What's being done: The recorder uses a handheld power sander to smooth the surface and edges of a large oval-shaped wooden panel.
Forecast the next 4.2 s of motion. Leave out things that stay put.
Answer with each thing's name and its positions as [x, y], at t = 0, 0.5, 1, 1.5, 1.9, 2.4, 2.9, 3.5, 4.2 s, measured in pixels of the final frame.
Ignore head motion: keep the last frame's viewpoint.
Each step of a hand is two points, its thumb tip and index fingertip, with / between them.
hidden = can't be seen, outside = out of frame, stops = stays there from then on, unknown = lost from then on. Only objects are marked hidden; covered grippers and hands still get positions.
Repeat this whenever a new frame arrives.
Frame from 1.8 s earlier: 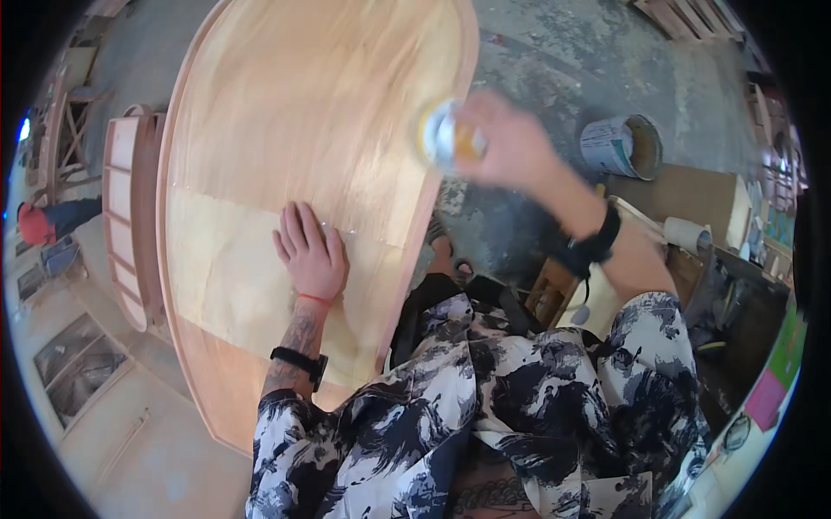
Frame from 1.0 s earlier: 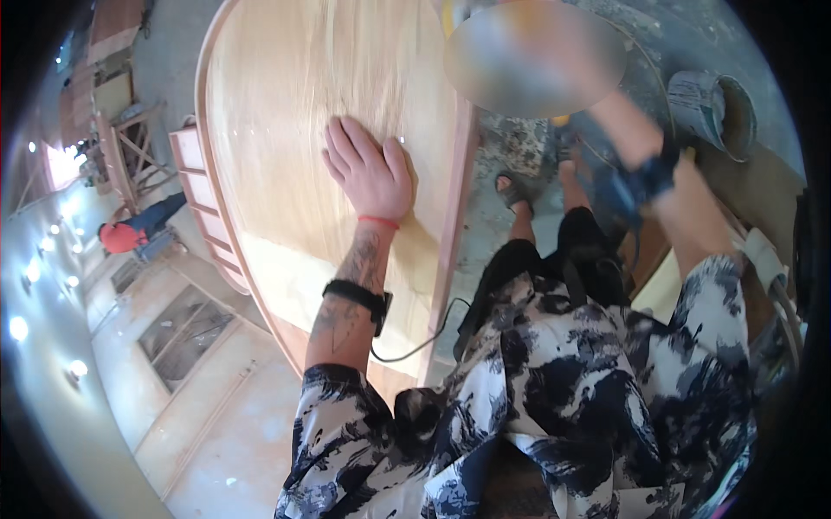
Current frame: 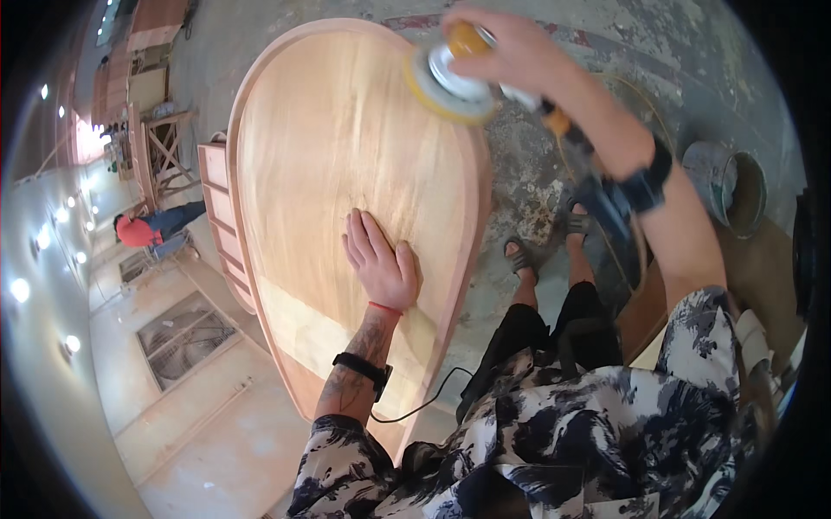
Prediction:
yellow and silver orbital sander: [458, 67] [496, 231] [435, 44] [410, 13] [390, 49] [354, 45] [480, 111] [340, 51] [261, 85]
left hand: [404, 243]/[367, 213] [414, 246]/[378, 218] [432, 248]/[396, 217] [459, 266]/[425, 236] [461, 295]/[430, 270] [445, 291]/[419, 265] [370, 105]/[375, 80] [265, 207]/[251, 197] [318, 287]/[298, 282]
right hand: [453, 68]/[449, 31] [501, 269]/[478, 236] [439, 52]/[424, 23] [412, 23]/[397, 5] [398, 54]/[375, 36] [345, 51]/[337, 44] [496, 128]/[475, 87] [327, 47]/[329, 44] [250, 92]/[248, 90]

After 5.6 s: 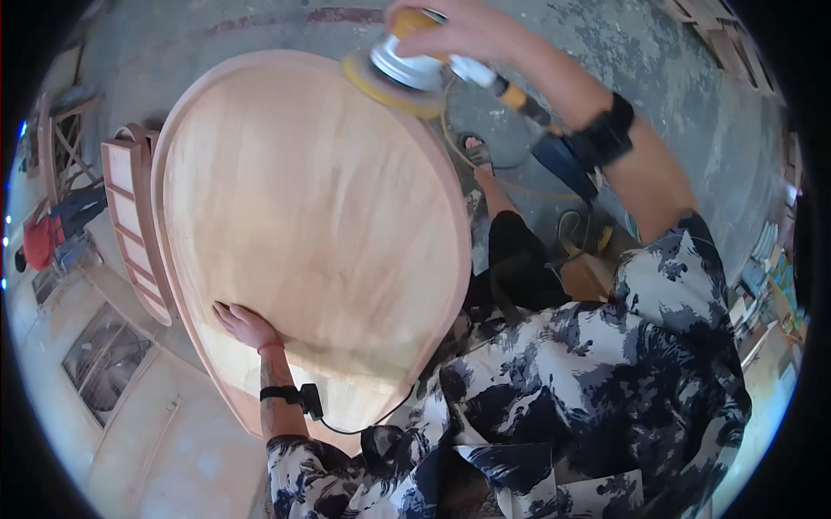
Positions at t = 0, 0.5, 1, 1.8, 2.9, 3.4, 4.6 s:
yellow and silver orbital sander: [405, 62] [482, 221] [394, 30] [452, 336] [581, 244] [583, 230] [602, 186]
right hand: [397, 57]/[393, 35] [480, 230]/[493, 191] [382, 12]/outside [454, 296]/[462, 265] [565, 232]/[575, 238] [575, 222]/[583, 230] [595, 248]/[590, 253]

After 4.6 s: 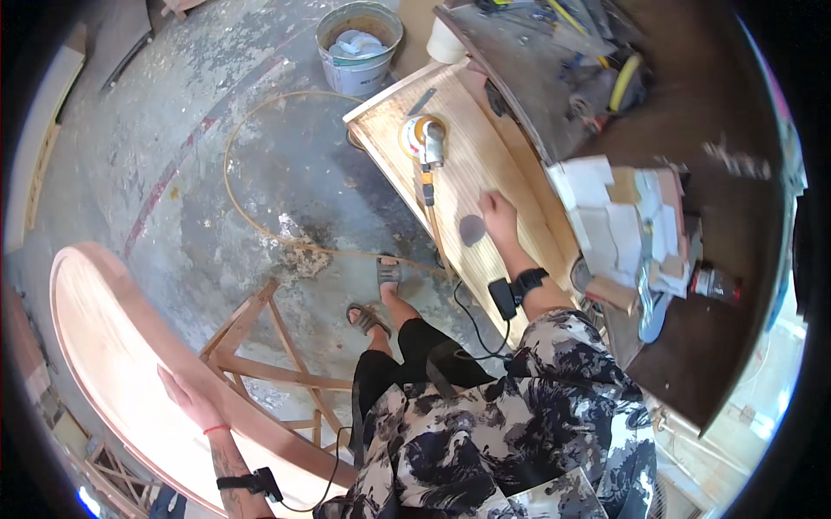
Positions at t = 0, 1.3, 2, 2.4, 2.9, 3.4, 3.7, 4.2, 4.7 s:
left hand: [175, 375]/[160, 366] [228, 373]/[211, 366] [279, 426]/[262, 418] [284, 429]/[267, 423] [279, 424]/[263, 416] stops
right hand: [482, 193]/[483, 200] [613, 244]/[612, 237] [648, 208]/[649, 202] [642, 223]/[644, 216] [654, 229]/[655, 223] [644, 240]/[646, 235] stops

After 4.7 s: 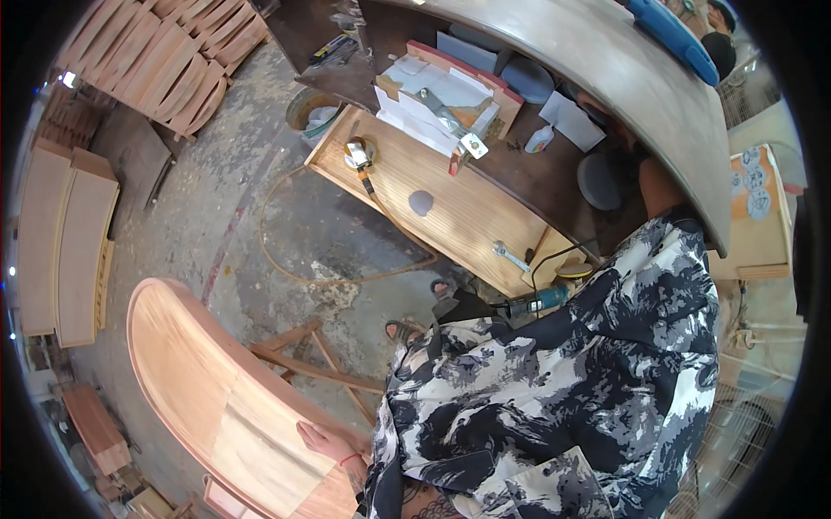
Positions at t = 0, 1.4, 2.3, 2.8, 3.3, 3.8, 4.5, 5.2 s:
blue sandpaper disc: hidden hidden [288, 426] [411, 515] outside outside outside outside
left hand: [314, 426]/[299, 423] [317, 414]/[304, 413] [347, 447]/[337, 435] [420, 518]/outside outside outside outside outside
right hand: [589, 143]/[592, 141] [569, 86]/[574, 82] [271, 417]/[259, 416] [399, 516]/[402, 518] outside outside outside outside

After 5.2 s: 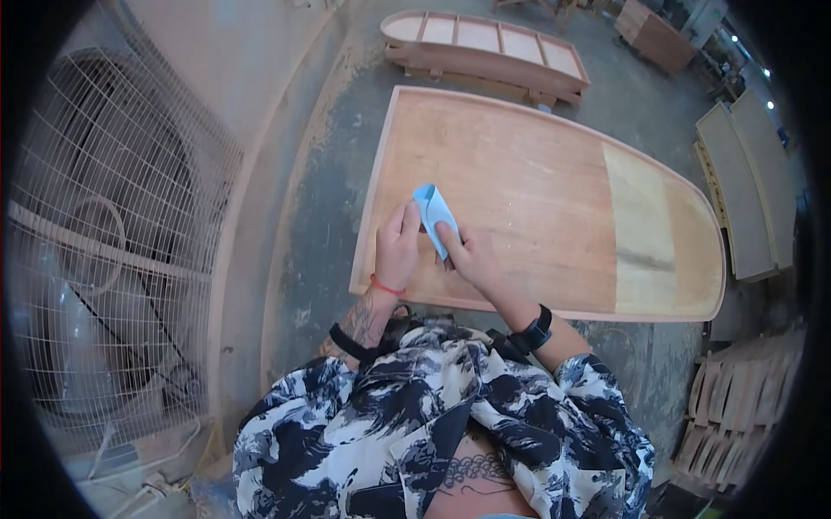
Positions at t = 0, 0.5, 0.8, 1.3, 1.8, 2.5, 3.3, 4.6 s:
blue sandpaper disc: [436, 219] [417, 242] [397, 234] [359, 266] [385, 123] [378, 146] [341, 240] hidden
left hand: [422, 209]/[424, 210] [408, 216]/[412, 217] [411, 230]/[407, 224] [372, 269]/[354, 264] [392, 116]/[383, 127] [387, 143]/[380, 147] [347, 239]/[341, 242] [355, 222]/[352, 225]
right hand: [439, 224]/[436, 250] [420, 252]/[426, 274] [411, 266]/[422, 257] [477, 219]/[486, 194] [481, 225]/[489, 201] [476, 215]/[482, 193] [465, 209]/[472, 189] [468, 206]/[474, 185]

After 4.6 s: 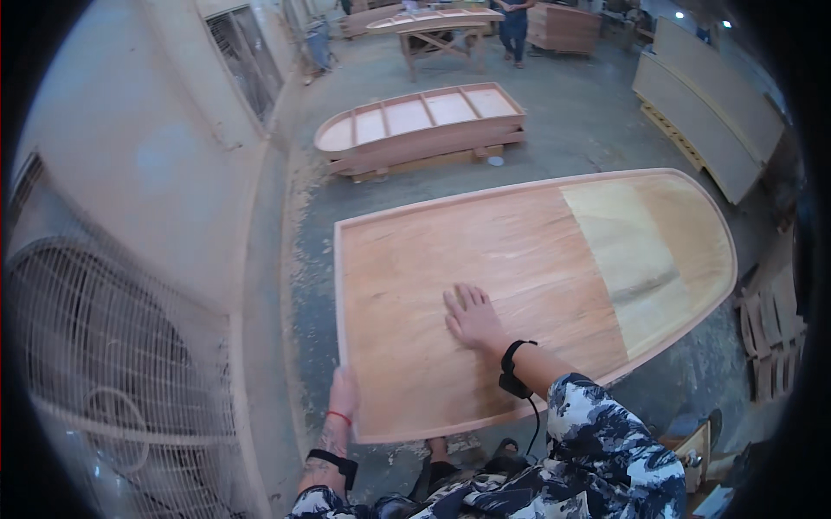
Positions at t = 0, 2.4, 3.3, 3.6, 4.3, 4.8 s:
left hand: [348, 368]/[347, 368] [343, 426]/[336, 419] [331, 246]/[330, 251] [336, 293]/[332, 301] [321, 242]/[321, 249] [324, 308]/[322, 313]
right hand: [449, 318]/[449, 293] [443, 332]/[442, 308] [456, 350]/[452, 323] [452, 344]/[449, 317] [447, 350]/[442, 324] [442, 347]/[439, 323]

